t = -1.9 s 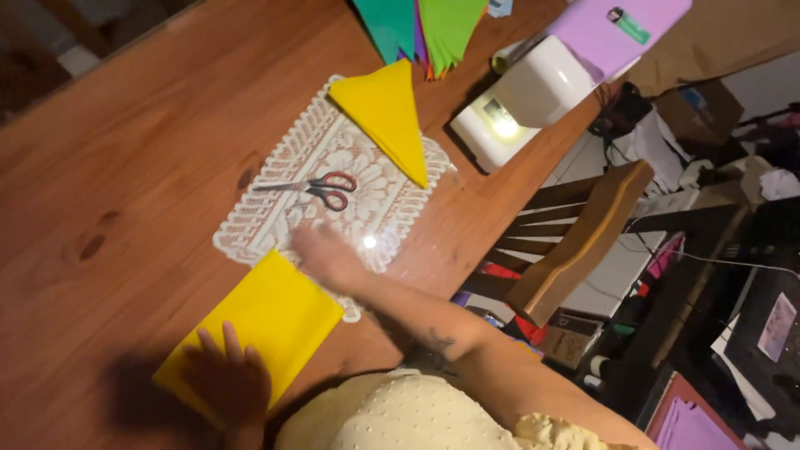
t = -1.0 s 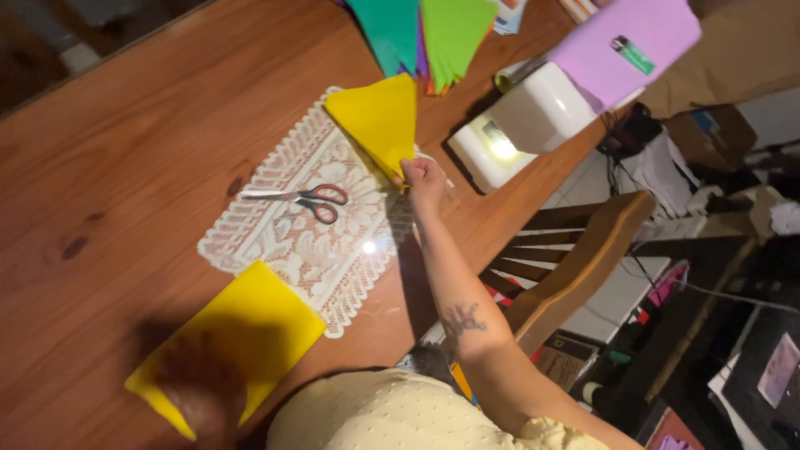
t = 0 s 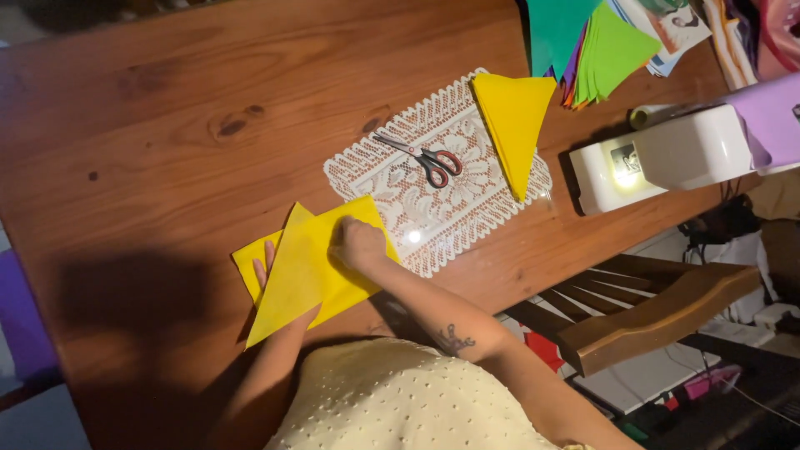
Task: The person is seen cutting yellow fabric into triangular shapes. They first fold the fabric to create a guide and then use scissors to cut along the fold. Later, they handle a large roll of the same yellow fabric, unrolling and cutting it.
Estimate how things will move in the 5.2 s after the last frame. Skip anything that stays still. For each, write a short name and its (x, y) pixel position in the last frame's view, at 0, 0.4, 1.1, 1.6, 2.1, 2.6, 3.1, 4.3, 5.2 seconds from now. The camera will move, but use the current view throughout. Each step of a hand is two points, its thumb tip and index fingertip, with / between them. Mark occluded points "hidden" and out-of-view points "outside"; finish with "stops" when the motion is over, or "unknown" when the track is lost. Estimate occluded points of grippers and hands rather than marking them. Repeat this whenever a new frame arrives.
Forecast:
yellow fabric triangle template: (298, 269) (298, 263) (329, 256) (343, 263) (347, 261) (344, 262) (342, 261) (346, 265) (348, 268)
left hand: (312, 263)/(307, 238) (310, 265)/(303, 237) (272, 274)/(270, 245) (302, 268)/(296, 256) (305, 268)/(305, 259) (306, 268)/(307, 258) (311, 267)/(307, 254) (313, 263)/(310, 248) (350, 282)/(340, 253)
right hand: (327, 254)/(340, 237) (338, 259)/(351, 235) (370, 256)/(378, 256) (383, 265)/(388, 267) (384, 264)/(394, 264) (356, 245)/(353, 230) (351, 262)/(348, 223) (367, 290)/(367, 253) (392, 315)/(384, 293)

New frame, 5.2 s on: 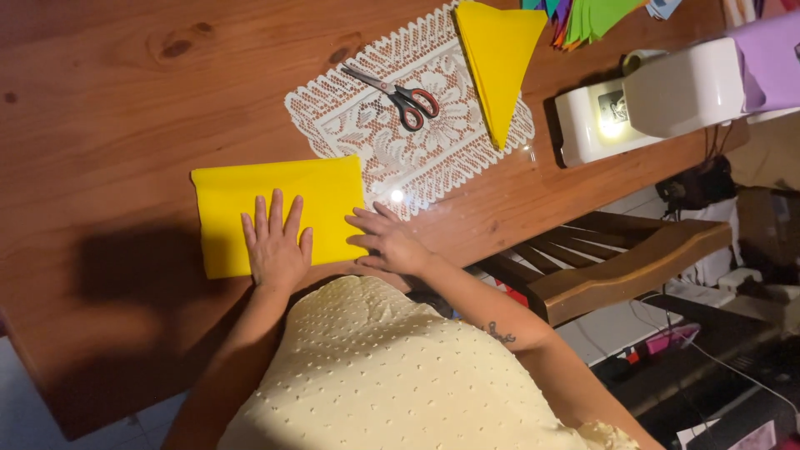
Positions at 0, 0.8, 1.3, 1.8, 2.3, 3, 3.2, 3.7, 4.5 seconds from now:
scissors with red and black handles: (395, 95) (395, 95) (395, 95) (395, 95) (395, 95) (395, 95) (395, 95) (397, 97) (362, 185)
folded yellow fabric sheet: (280, 215) (281, 215) (281, 215) (281, 215) (287, 213) (270, 199) (266, 196) (279, 186) (279, 186)
yellow fabric triangle template: (308, 212) (310, 212) (310, 212) (310, 212) (311, 213) (291, 216) (288, 214) (296, 210) (296, 210)
left hand: (311, 228)/(301, 197) (313, 228)/(299, 196) (316, 230)/(300, 196) (319, 232)/(300, 197) (322, 235)/(304, 199) (301, 216)/(300, 180) (314, 214)/(293, 187) (315, 211)/(295, 179) (318, 210)/(299, 179)
right hand: (355, 264)/(347, 241) (355, 257)/(351, 250) (355, 260)/(352, 252) (357, 261)/(355, 251) (336, 232)/(334, 224) (319, 235)/(314, 224) (320, 235)/(318, 225) (418, 126)/(421, 105) (367, 206)/(369, 198)

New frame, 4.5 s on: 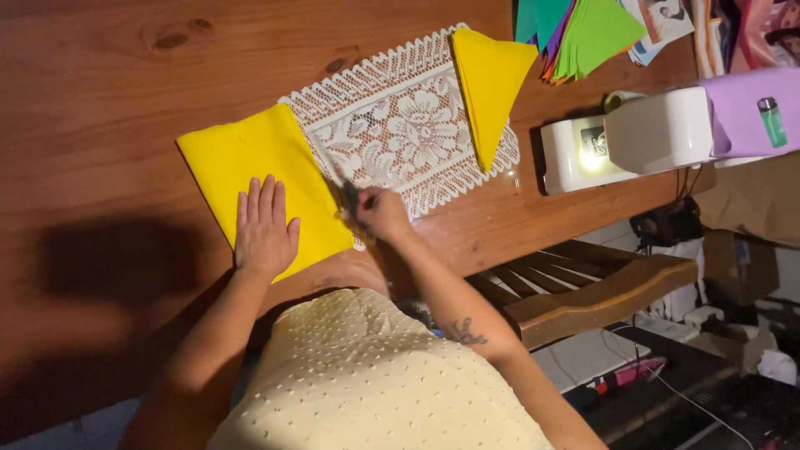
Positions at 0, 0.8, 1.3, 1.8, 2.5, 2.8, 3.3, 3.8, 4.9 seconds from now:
scissors with red and black handles: (346, 194) (333, 202) (392, 274) (377, 265) (376, 267) (379, 268) (380, 264) (377, 257) (363, 242)
left hand: (299, 216)/(282, 183) (302, 217)/(285, 186) (316, 224)/(286, 182) (315, 223)/(287, 182) (315, 223)/(287, 181) (316, 224)/(288, 182) stops
right hand: (350, 216)/(353, 208) (347, 225)/(353, 211) (393, 293)/(408, 299) (377, 288)/(393, 291) (382, 289)/(390, 295) (386, 289)/(394, 297) (388, 288)/(394, 296) (385, 284)/(390, 289) (360, 261)/(373, 267)

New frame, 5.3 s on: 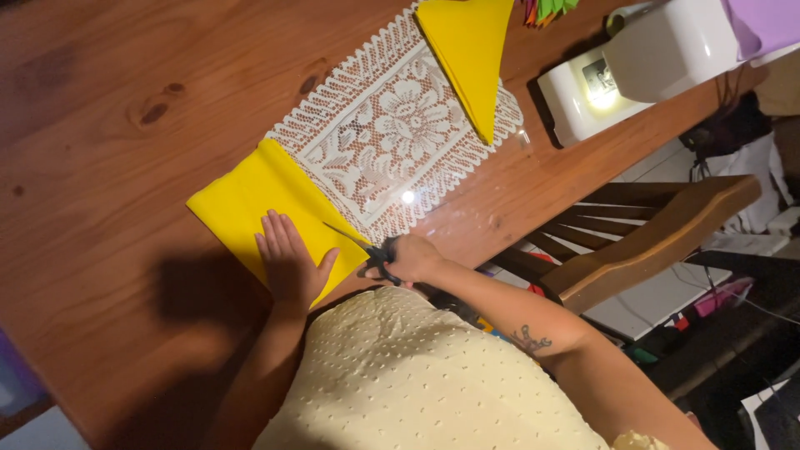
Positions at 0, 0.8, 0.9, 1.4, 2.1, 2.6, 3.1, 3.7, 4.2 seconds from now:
scissors with red and black handles: (371, 250) (351, 240) (344, 237) (330, 229) (320, 226) (302, 216) (287, 208) (278, 202) (316, 177)
folded yellow fabric sheet: (278, 219) (275, 222) (274, 221) (272, 223) (270, 221) (270, 220) (267, 225) (269, 230) (277, 236)
yellow fabric triangle template: (298, 243) (293, 245) (290, 244) (289, 246) (288, 246) (287, 247) (287, 248) (289, 251) (297, 261)
narrow yellow fabric wedge: hidden hidden hidden hidden hidden hidden hidden (277, 174) (326, 151)
left hand: (335, 249)/(285, 214) (336, 248)/(283, 215) (338, 249)/(283, 215) (331, 250)/(282, 214) (331, 250)/(282, 215) (331, 254)/(283, 216) (334, 256)/(283, 218) (334, 255)/(287, 220) (338, 265)/(297, 220)
right hand: (376, 274)/(391, 281) (355, 265)/(371, 271) (350, 262)/(362, 269) (340, 253)/(357, 247) (332, 244)/(345, 243) (311, 236)/(328, 225) (300, 228)/(314, 217) (289, 224)/(304, 217) (311, 199)/(322, 205)

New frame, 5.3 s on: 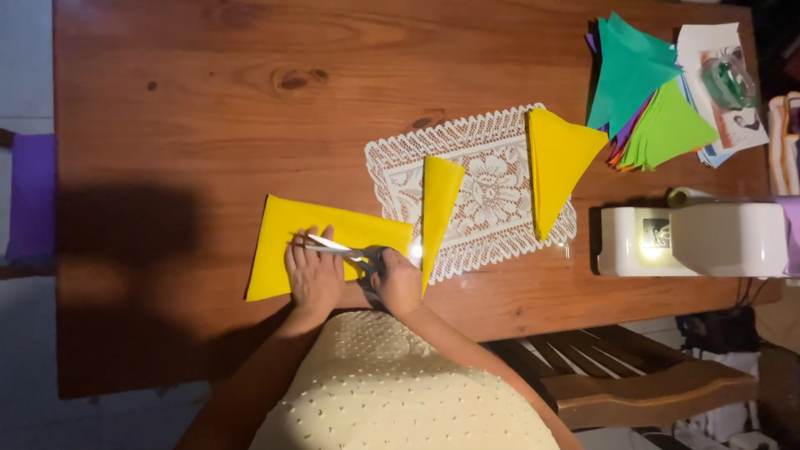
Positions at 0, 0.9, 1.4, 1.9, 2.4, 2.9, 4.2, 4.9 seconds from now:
scissors with red and black handles: (355, 255) (418, 298) (419, 295) (415, 287) (409, 282) (397, 276) (358, 249) (340, 239)
right hand: (375, 275)/(383, 262) (410, 320)/(429, 323) (433, 316)/(440, 324) (426, 310)/(431, 317) (414, 305)/(426, 316) (399, 301)/(413, 309) (366, 274)/(377, 284) (357, 258)/(364, 268)

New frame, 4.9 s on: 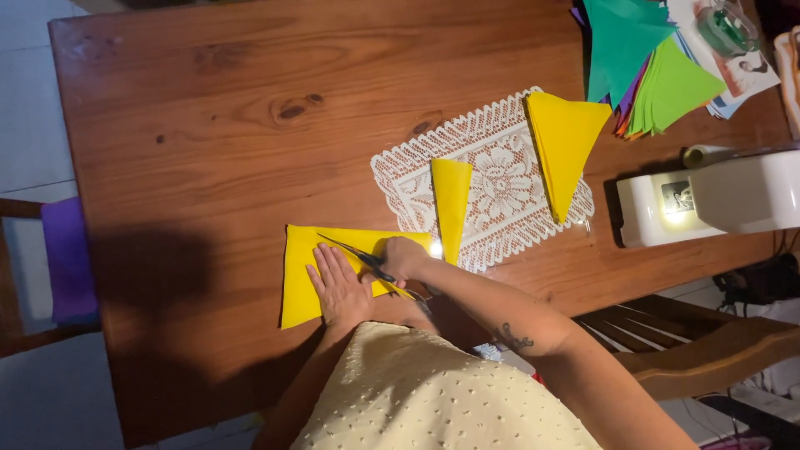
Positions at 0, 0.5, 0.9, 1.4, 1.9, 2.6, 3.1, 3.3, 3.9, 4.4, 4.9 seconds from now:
scissors with red and black handles: (362, 256) (350, 249) (345, 245) (333, 232) (497, 232) (524, 240) stops
folded yellow fabric sheet: (341, 265) (342, 264) (342, 266) (333, 278) (322, 272) (314, 271) stops
yellow fabric wedge piece: hidden hidden hidden (409, 232) (409, 232) (430, 229) (455, 273) (456, 288) (447, 292) (413, 295) (347, 262)
left hand: (366, 273)/(337, 246) (367, 272)/(337, 246) (369, 272)/(339, 250) (369, 273)/(342, 253) (332, 262)/(318, 237) (393, 230)/(414, 205) (410, 283)/(411, 242) (425, 299)/(413, 283) (399, 292)/(413, 294) (393, 340)/(403, 324) (384, 311)/(363, 280)
right hand: (381, 271)/(390, 279) (366, 266)/(375, 277) (359, 260)/(371, 267) (350, 250)/(359, 257) (507, 257)/(519, 245) (480, 259)/(500, 232) (442, 296)/(455, 290) (454, 295)/(438, 277) (476, 290)/(480, 294) (455, 272)/(458, 276) (370, 271)/(372, 249)

